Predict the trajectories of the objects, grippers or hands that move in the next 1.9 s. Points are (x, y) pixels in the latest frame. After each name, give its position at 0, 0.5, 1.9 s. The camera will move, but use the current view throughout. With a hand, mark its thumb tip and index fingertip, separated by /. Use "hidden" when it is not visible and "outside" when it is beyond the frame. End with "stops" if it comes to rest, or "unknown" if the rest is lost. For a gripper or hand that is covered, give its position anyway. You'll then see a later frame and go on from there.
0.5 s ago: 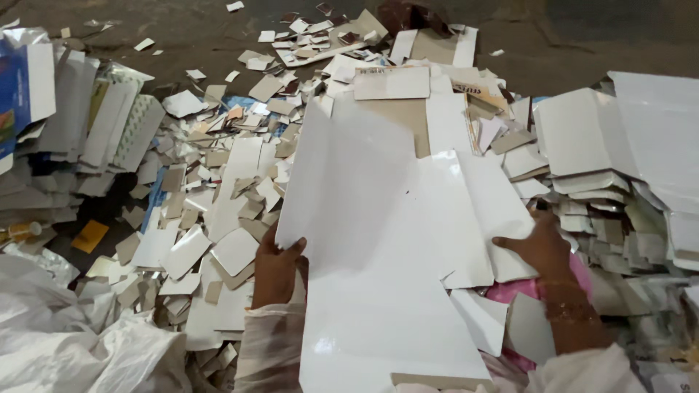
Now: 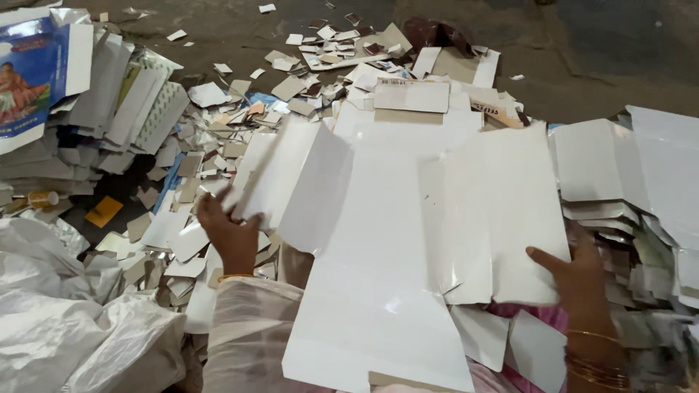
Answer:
large white flattened cardboard box: (384, 237) (391, 249) (392, 258)
left hand: (264, 213)/(233, 191) (286, 215)/(262, 194) (290, 227)/(296, 202)
right hand: (532, 250)/(565, 229) (534, 272)/(542, 255) (466, 285)/(462, 251)

